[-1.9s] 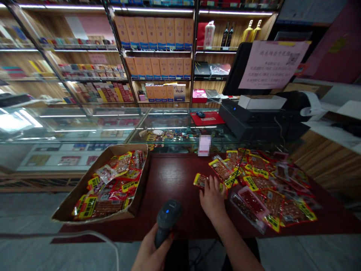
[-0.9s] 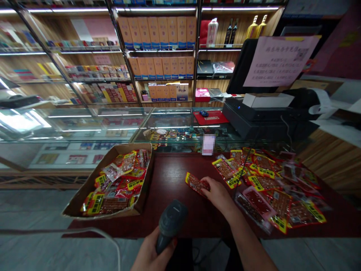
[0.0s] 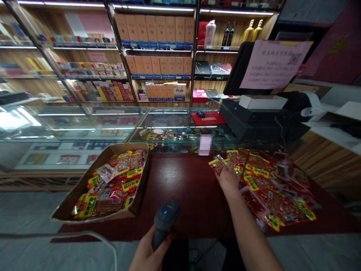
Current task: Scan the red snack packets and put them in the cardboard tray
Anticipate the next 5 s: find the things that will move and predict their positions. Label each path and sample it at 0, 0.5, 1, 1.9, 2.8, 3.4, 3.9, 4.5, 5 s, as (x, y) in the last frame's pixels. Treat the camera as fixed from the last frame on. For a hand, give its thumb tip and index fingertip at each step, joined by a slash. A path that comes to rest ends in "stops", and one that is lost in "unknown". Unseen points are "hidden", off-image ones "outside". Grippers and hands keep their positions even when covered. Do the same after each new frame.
red and yellow snack packet: (220, 169) (186, 192) (191, 192) (192, 190) (130, 165) stops
slim clear snack packet: (222, 160) (222, 160) (222, 160) (222, 160) (221, 162) (196, 189) (191, 193) (190, 195) (169, 180)
left hand: (174, 233)/(172, 234) (175, 232)/(171, 233) (175, 234)/(171, 236) (172, 243)/(170, 244) (172, 238)/(169, 239) (172, 237)/(169, 240) (171, 235)/(168, 241) (171, 234)/(168, 237) (169, 234)/(167, 236)
right hand: (219, 175)/(223, 168) (191, 198)/(188, 187) (198, 202)/(199, 193) (197, 199)/(196, 190) (223, 167)/(223, 161) (202, 197)/(196, 186) (201, 201)/(192, 189) (199, 202)/(189, 192) (170, 191)/(168, 177)

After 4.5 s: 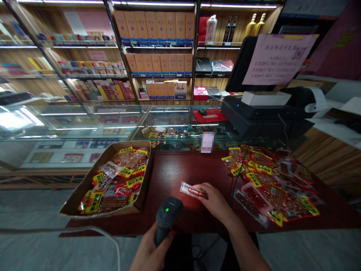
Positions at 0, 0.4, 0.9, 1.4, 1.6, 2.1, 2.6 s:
barcode scanner: (168, 215) (165, 217) (162, 218) (171, 217) (171, 217) (168, 216) (173, 222)
slim clear snack packet: (193, 191) (172, 177) (129, 179) stops
red and yellow snack packet: (232, 165) (232, 165) (231, 165) (209, 176) (210, 178) (200, 190) (201, 190)
left hand: (175, 228)/(172, 232) (174, 228)/(171, 231) (171, 231)/(167, 232) (180, 231)/(175, 232) (179, 231)/(174, 232) (176, 231)/(172, 234) (180, 243)/(177, 238)
right hand: (202, 198)/(192, 188) (173, 187)/(171, 174) (215, 165)/(219, 159) (211, 179)/(214, 171) (210, 183)/(214, 173) (205, 194)/(200, 189) (208, 197)/(206, 186)

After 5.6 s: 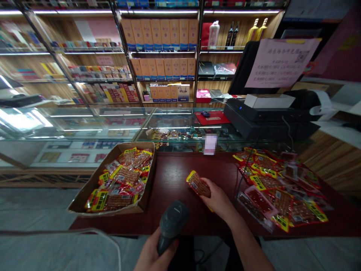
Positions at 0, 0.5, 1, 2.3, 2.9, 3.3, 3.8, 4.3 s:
barcode scanner: (173, 222) (166, 220) (175, 213) hidden (171, 217) (180, 229) (175, 227) (168, 226)
red and yellow snack packet: (199, 184) (122, 173) stops
red snack packet with pink back: (261, 201) (261, 201) (255, 194) (207, 176) (194, 198) (197, 193) (186, 187) (135, 176)
clear packet of dark snack: (256, 212) (256, 212) (244, 200) (208, 182) (217, 187) stops
left hand: (179, 236)/(176, 237) (176, 234)/(172, 235) (184, 226)/(180, 229) unknown
right hand: (204, 195)/(200, 179) (163, 175)/(164, 162) (240, 202)/(249, 192) (213, 183)/(209, 177) (205, 198)/(202, 185) (209, 189)/(200, 180) (194, 178)/(190, 167) (194, 179)/(192, 169)

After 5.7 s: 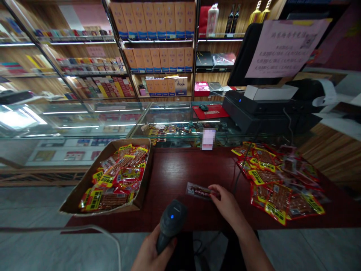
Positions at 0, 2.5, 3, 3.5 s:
clear packet of dark snack: (201, 192) (114, 198) stops
red and yellow snack packet: hidden (204, 180) (203, 180) (196, 181)
right hand: (212, 194)/(208, 189) (213, 188)/(212, 172) (210, 187)/(209, 179) (203, 188)/(202, 180)

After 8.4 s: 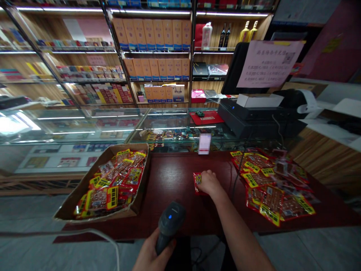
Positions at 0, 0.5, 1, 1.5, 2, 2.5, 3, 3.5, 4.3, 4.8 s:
barcode scanner: hidden hidden (174, 225) (171, 227) (169, 223) (169, 222) (169, 223) (167, 221) (168, 223) (177, 215)
small red snack packet: (200, 182) (198, 181) (195, 180) (191, 181) (186, 184) (184, 186) (187, 184) (191, 182) (190, 184) (188, 187)
right hand: (198, 185)/(201, 177) (196, 187)/(198, 176) (199, 176)/(200, 176) (195, 178)/(196, 177) (190, 179)/(191, 179) (188, 180)/(188, 179) (191, 180)/(191, 178) (194, 180)/(195, 178) (195, 181)/(195, 178) (193, 183)/(192, 181)

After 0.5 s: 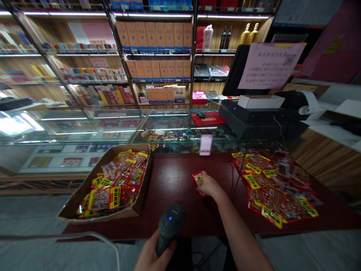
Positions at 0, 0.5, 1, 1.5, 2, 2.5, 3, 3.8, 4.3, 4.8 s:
barcode scanner: hidden (176, 225) (173, 227) (171, 223) (171, 222) (171, 223) (169, 221) (170, 223) (178, 215) (174, 219)
small red snack packet: (199, 181) (197, 181) (193, 182) (187, 185) (185, 186) (188, 184) (192, 183) (192, 185) (190, 188) (187, 185)
right hand: (198, 188)/(199, 176) (201, 177)/(201, 176) (197, 178)/(198, 178) (192, 180)/(192, 179) (189, 181)/(190, 179) (192, 180)/(193, 179) (196, 180)/(196, 179) (197, 182)/(197, 179) (194, 183)/(194, 182) (191, 179)/(192, 177)

